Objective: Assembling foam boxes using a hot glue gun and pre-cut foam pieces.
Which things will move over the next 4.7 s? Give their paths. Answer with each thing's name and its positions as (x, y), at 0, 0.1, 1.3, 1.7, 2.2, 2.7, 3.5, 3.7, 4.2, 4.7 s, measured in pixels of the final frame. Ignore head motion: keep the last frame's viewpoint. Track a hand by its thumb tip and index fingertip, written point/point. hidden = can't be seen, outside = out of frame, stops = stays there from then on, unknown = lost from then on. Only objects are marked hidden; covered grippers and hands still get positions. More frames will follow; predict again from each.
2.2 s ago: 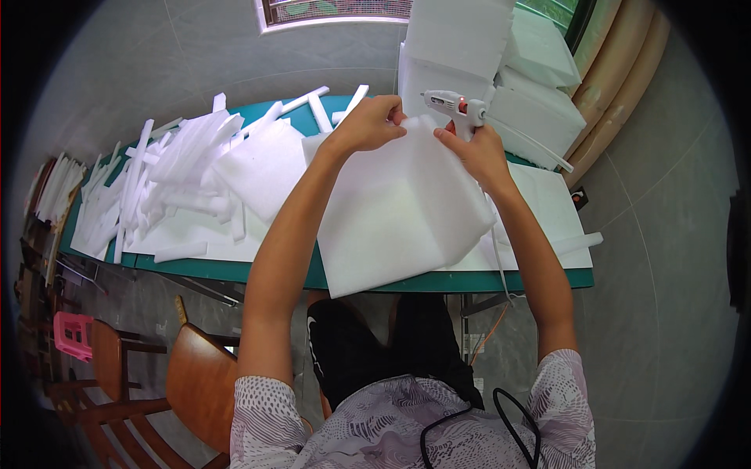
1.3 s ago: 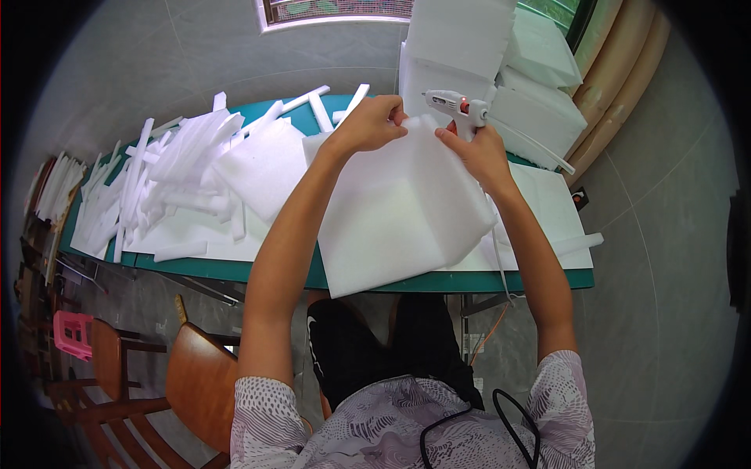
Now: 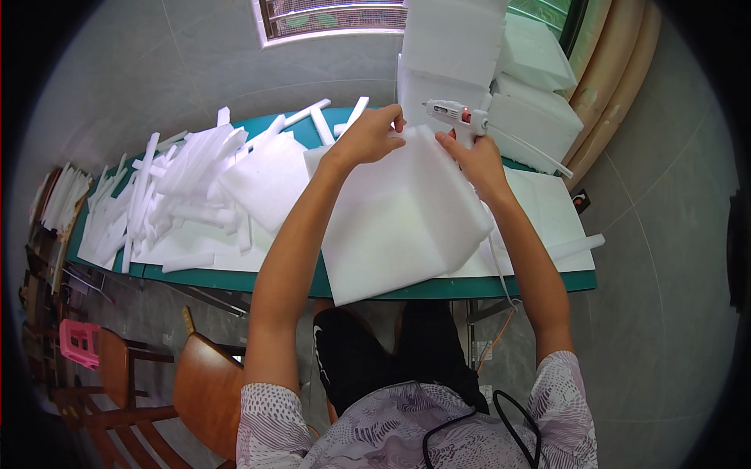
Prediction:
white hot glue gun: (462, 118) (464, 118) (599, 259) (597, 273) (593, 275) (587, 274) (600, 285) (599, 289) (592, 279) (586, 278)
partly assembled white foam box: (402, 212) (403, 212) (398, 213) (399, 206) (411, 191) (415, 185) stops
white rectangular foam panel: hidden hidden (518, 205) (518, 205) (518, 205) (518, 205) (549, 197) (592, 185) (369, 238) (396, 231)
left hand: (402, 140)/(397, 128) (402, 141)/(397, 127) (344, 309)/(329, 281) (358, 293)/(349, 274) (359, 270)/(356, 253) (527, 256)/(543, 239) (565, 210)/(580, 192) (559, 198)/(574, 171) (309, 246)/(298, 222) (342, 240)/(338, 217)
right hand: (437, 137)/(451, 144) (439, 136)/(452, 142) (582, 258)/(583, 257) (579, 275)/(579, 274) (577, 279)/(577, 277) (572, 278)/(573, 277) (584, 284)/(584, 283) (585, 287)/(585, 286) (576, 280)/(575, 278) unknown

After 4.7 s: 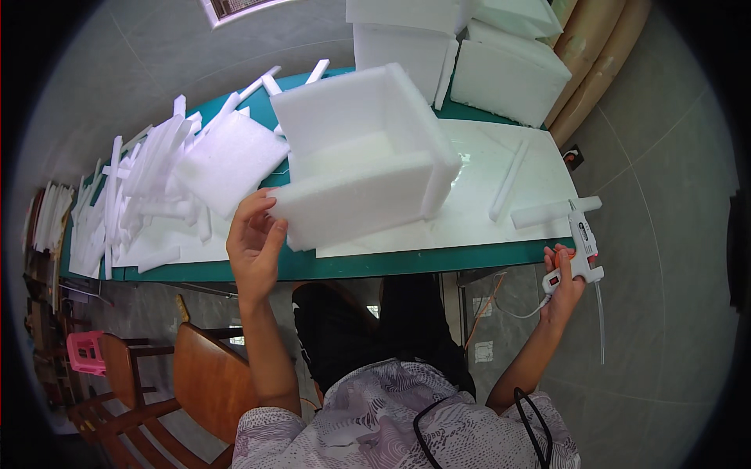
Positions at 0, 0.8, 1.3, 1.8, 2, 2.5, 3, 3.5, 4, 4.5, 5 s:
white hot glue gun: (578, 249) (563, 247) (468, 248) (459, 241) (460, 241) (461, 242) (423, 248) (421, 249) (410, 254) (368, 258) (369, 257)
white rectangular foam panel: (350, 203) (308, 206) (250, 266) (248, 296) (246, 300) (248, 302) (251, 302) (248, 303) (249, 302) (256, 302) (258, 299)
left hand: (282, 222)/(272, 199) (237, 233)/(216, 211) (199, 279)/(187, 261) (204, 284)/(194, 261) stops

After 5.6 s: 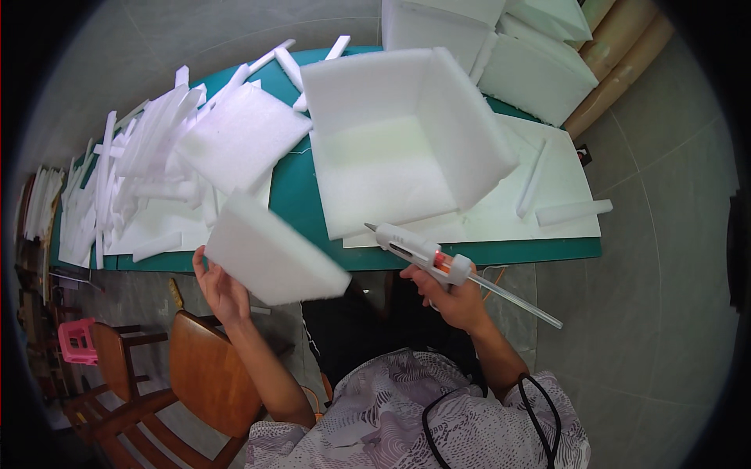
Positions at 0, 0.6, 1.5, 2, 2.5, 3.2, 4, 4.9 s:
white hot glue gun: (425, 256) (551, 253) (528, 182) (519, 184) (515, 186) (513, 187) (524, 203) (508, 243)
partly assembled white foam box: (400, 138) (400, 138) (400, 138) (407, 124) stops
white rectangular foam panel: (273, 253) (383, 184) (398, 190) stops
left hand: (214, 265)/(200, 244) (293, 206)/(274, 175) (319, 207)/(309, 178) (320, 215)/(308, 187) (323, 219)/(317, 195) (324, 220)/(317, 196) (323, 222)/(317, 196) (320, 220)/(310, 195)
right hand: (414, 275)/(412, 271) (536, 262)/(525, 258) (505, 191)/(503, 188) (492, 190)/(492, 188) (487, 192)/(487, 187) (485, 191)/(485, 188) (499, 205)/(499, 199) (487, 253)/(499, 249)

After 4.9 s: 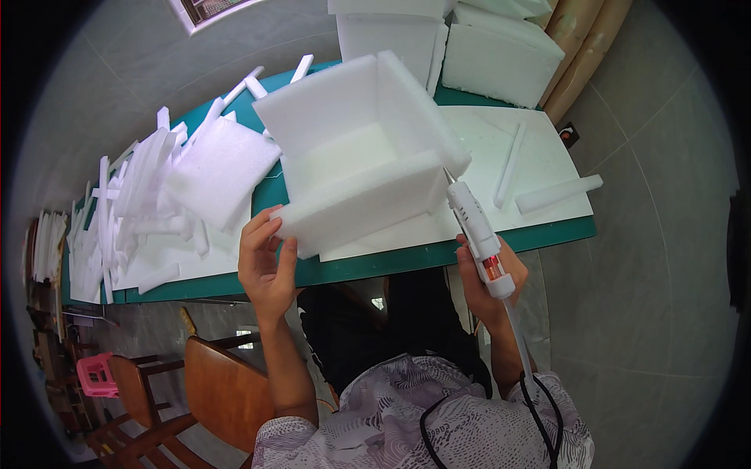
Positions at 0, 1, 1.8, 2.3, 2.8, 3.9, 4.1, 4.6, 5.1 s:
white hot glue gun: (479, 237) (471, 233) (476, 249) (462, 240) (457, 236) (461, 237) (457, 237) (481, 261) (496, 167)
right hand: (458, 250)/(471, 244) (454, 246)/(469, 252) (459, 259)/(465, 250) (446, 252)/(459, 244) (444, 250)/(455, 242) (447, 248)/(460, 255) (445, 249)/(455, 248) (465, 269)/(472, 252) (481, 174)/(468, 167)

